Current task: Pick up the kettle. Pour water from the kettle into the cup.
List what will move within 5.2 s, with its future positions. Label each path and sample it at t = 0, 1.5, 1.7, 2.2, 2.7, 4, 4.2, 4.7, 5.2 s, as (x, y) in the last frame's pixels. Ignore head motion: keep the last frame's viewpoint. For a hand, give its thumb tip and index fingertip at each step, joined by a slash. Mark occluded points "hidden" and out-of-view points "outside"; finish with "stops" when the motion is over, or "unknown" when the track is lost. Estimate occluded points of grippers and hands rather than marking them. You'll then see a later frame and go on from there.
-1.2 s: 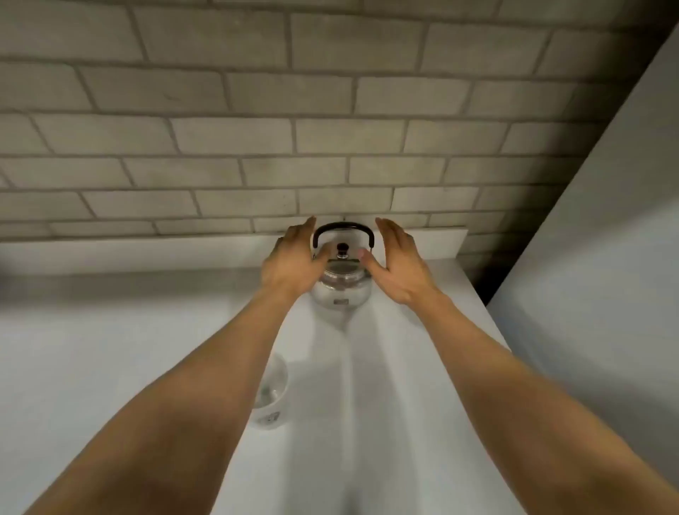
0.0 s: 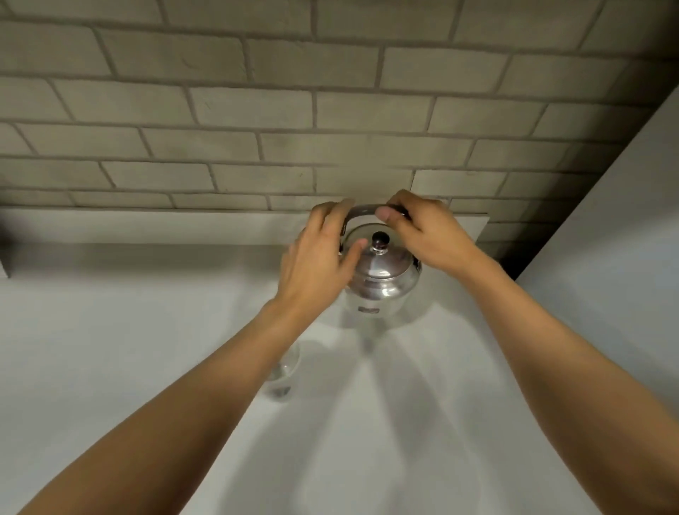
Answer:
stainless steel kettle with black handle: (378, 269) (392, 359) (391, 355) (397, 349) (399, 342) (401, 335) (401, 334) (397, 331) (389, 330)
left hand: (362, 238)/(353, 202) (369, 374)/(346, 323) (366, 371)/(342, 321) (368, 362)/(343, 312) (370, 359)/(344, 309) (370, 354)/(343, 306) (367, 351)/(341, 304) (362, 349)/(335, 303) (353, 350)/(327, 308)
right hand: (380, 208)/(389, 219) (308, 300)/(305, 288) (298, 301)/(300, 289) (290, 295)/(297, 288) (280, 297)/(286, 293) (271, 303)/(288, 297) (267, 307)/(287, 298) (260, 309)/(284, 296) (252, 309)/(282, 296)

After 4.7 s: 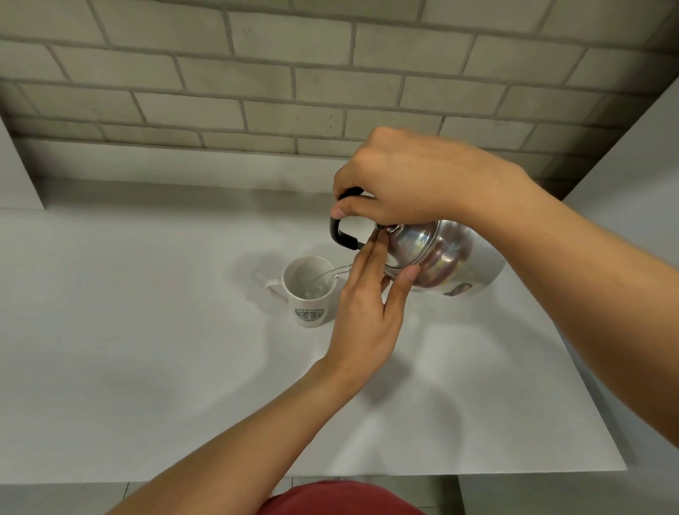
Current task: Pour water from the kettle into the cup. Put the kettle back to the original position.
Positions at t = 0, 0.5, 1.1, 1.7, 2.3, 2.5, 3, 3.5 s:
stainless steel kettle with black handle: (441, 244) (432, 245) (426, 263) (429, 279) (412, 229) (383, 191) (373, 196) (368, 196)
left hand: (407, 261)/(380, 224) (397, 264)/(371, 229) (399, 276)/(375, 235) (392, 235)/(381, 209) (388, 176)/(398, 165) (359, 151)/(366, 139) (353, 157)/(362, 146) (350, 160)/(356, 147)
right hand: (324, 213)/(340, 209) (315, 215)/(336, 210) (343, 210)/(351, 208) (429, 208)/(422, 202) (454, 184)/(443, 164) (419, 156)/(408, 147) (403, 163)/(394, 156) (397, 167)/(391, 150)

